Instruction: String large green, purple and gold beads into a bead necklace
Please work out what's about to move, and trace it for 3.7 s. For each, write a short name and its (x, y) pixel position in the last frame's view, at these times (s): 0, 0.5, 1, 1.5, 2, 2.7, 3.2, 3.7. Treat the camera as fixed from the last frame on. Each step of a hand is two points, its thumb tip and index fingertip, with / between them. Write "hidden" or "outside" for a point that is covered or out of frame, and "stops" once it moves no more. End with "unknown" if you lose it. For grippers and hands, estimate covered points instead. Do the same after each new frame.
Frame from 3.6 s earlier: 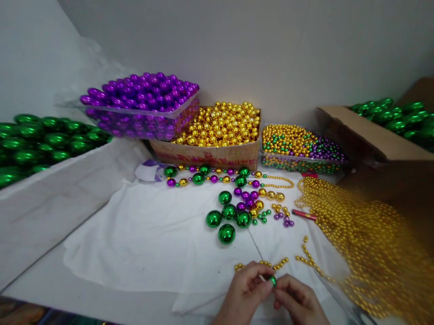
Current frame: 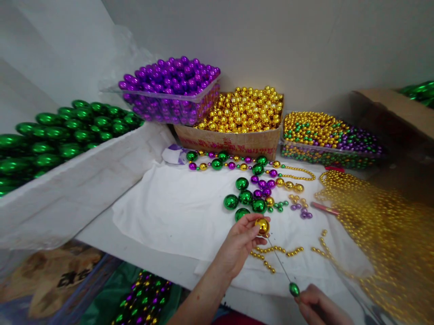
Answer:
long beading needle: hidden (276, 239) (289, 236) (310, 232) (305, 240) (293, 254) (291, 257) (285, 240)
small green bead: hidden (288, 273) (300, 269) (318, 261) (321, 275) (313, 290) (311, 294) (300, 275)
large gold bead: (262, 227) (280, 254) (295, 254) (314, 244) (314, 256) (302, 269) (300, 273) (294, 260)
small purple bead: (298, 207) (298, 207) (298, 207) (299, 203) (285, 213) (275, 220) (274, 221) (290, 246)
left hand: (260, 226)/(262, 217) (282, 257)/(282, 243) (277, 236)/(281, 227) (293, 206)/(299, 206) (285, 212)/(286, 211) (275, 220)/(273, 216) (275, 224)/(272, 218) (296, 254)/(290, 245)

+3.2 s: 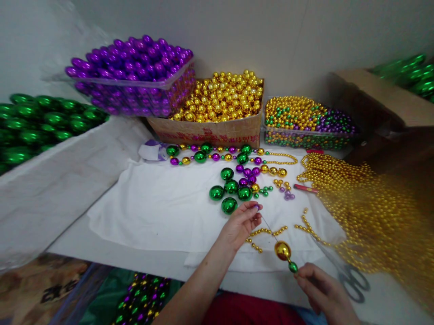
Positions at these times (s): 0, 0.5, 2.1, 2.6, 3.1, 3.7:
long beading needle: (275, 237) (269, 223) hidden (243, 230) (234, 229) (235, 228)
small green bead: (293, 267) (283, 252) hidden (261, 269) (254, 265) (257, 262)
large gold bead: (283, 251) (277, 240) hidden (252, 252) (244, 248) (247, 246)
small purple bead: (257, 207) (272, 228) hidden (244, 239) (237, 236) (240, 234)
large green bead: (245, 193) (245, 193) (232, 199) (221, 199) (216, 199) (221, 205)
left hand: (258, 210)/(255, 204) (277, 234)/(273, 227) (223, 193)/(235, 193) (213, 195)/(224, 196) (208, 196)/(218, 195) (218, 203)/(218, 201)
right hand: (297, 276)/(298, 286) (286, 258)/(284, 265) unknown

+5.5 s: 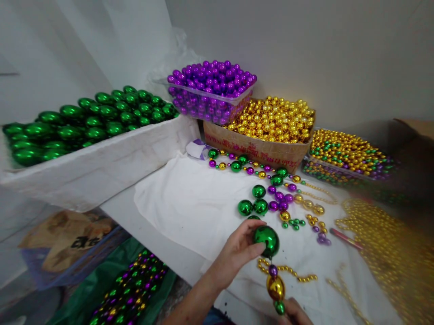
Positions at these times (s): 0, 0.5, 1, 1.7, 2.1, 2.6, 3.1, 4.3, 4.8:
long beading needle: hidden (269, 254) (265, 253) (281, 233) (252, 246) (250, 240) (255, 238) hidden hidden
small green bead: hidden (282, 301) (281, 294) (336, 265) (284, 284) (271, 311) (274, 309) hidden (251, 290)
large gold bead: hidden (277, 280) (273, 277) (310, 251) (271, 273) (267, 292) (273, 293) (280, 278) hidden
small purple bead: hidden (272, 263) (268, 263) (292, 239) (262, 264) hidden hidden hidden hidden
large green bead: (266, 242) (267, 240) (259, 243) (263, 222) (250, 247) (266, 274) (274, 271) (269, 261) hidden
left hand: (265, 247)/(266, 227) (269, 245)/(266, 227) (257, 228)/(258, 230) (253, 209)/(250, 207) (242, 220)/(237, 222) (243, 221)/(240, 224) (237, 214)/(233, 217) (287, 259)/(286, 262) (259, 254)/(258, 257)

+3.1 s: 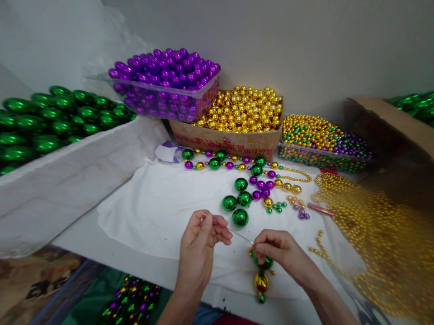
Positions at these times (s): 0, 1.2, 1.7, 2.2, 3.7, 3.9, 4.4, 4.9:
long beading needle: (239, 235) hidden hidden hidden (300, 231) (300, 239) (298, 253) (299, 256)
small green bead: (262, 299) hidden (242, 284) hidden (240, 276) stops
large gold bead: (261, 283) (269, 265) hidden hidden (239, 263) stops
large green bead: (262, 259) (259, 250) hidden hidden (252, 248) stops
small gold bead: hidden hidden hidden hidden (254, 210) (241, 211) (251, 222) (252, 224)
left hand: (215, 216)/(213, 220) (272, 245)/(272, 247) (248, 246)/(249, 249) (268, 245)/(268, 236) (253, 211)/(253, 207) (240, 210)/(243, 210) (250, 223)/(250, 218) (250, 225)/(250, 222)

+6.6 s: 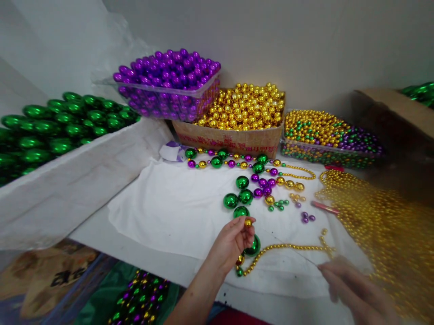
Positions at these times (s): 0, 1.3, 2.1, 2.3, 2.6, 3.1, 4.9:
long beading needle: hidden hidden (297, 229) (295, 231) (277, 239) hidden (278, 248)
small gold bead: (248, 223) (256, 228) (309, 253) (308, 255) (292, 262) hidden (287, 266)
large purple bead: (258, 193) (258, 193) (261, 191) (262, 191) (249, 211) (248, 213) (270, 233)
left hand: (247, 218)/(253, 221) (258, 229)/(262, 226) (264, 194)/(264, 190) (268, 197)/(266, 188) (247, 210)/(251, 204) (246, 213)/(248, 207) (269, 233)/(271, 227)

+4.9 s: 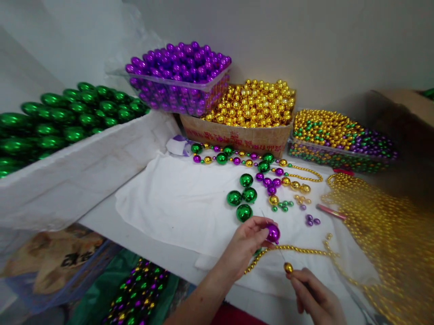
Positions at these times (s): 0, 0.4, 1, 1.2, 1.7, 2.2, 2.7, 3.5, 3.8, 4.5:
long beading needle: (279, 248) (291, 234) (285, 238) (284, 239) (285, 239) (283, 233) (291, 231) (278, 223) (279, 220) (279, 218)
small gold bead: (288, 268) (302, 267) (301, 269) (300, 272) (301, 272) (296, 262) (297, 253) (290, 241) (291, 238) (294, 240)
large purple bead: (273, 233) (298, 249) (294, 251) (293, 253) (294, 254) (290, 244) (295, 239) (284, 229) (285, 226) (289, 229)
small green bead: (275, 209) (273, 208) (270, 208) (270, 210) (270, 210) (278, 220) (289, 227) (276, 219) (277, 216) (280, 221)
left hand: (272, 233)/(274, 227) (279, 213)/(281, 216) (270, 209)/(273, 205) (269, 210)/(271, 206) (270, 211)/(268, 207) (281, 223)/(279, 217) (293, 220)/(293, 216) (275, 205)/(274, 210) stops
right hand: (293, 279)/(286, 278) (305, 277)/(300, 279) (308, 279)/(302, 286) (305, 281)/(301, 288) (306, 281)/(301, 289) (299, 269)/(294, 274) (300, 263)/(296, 265) (292, 245)/(289, 239) (292, 241)/(289, 234) (297, 244)/(294, 230)

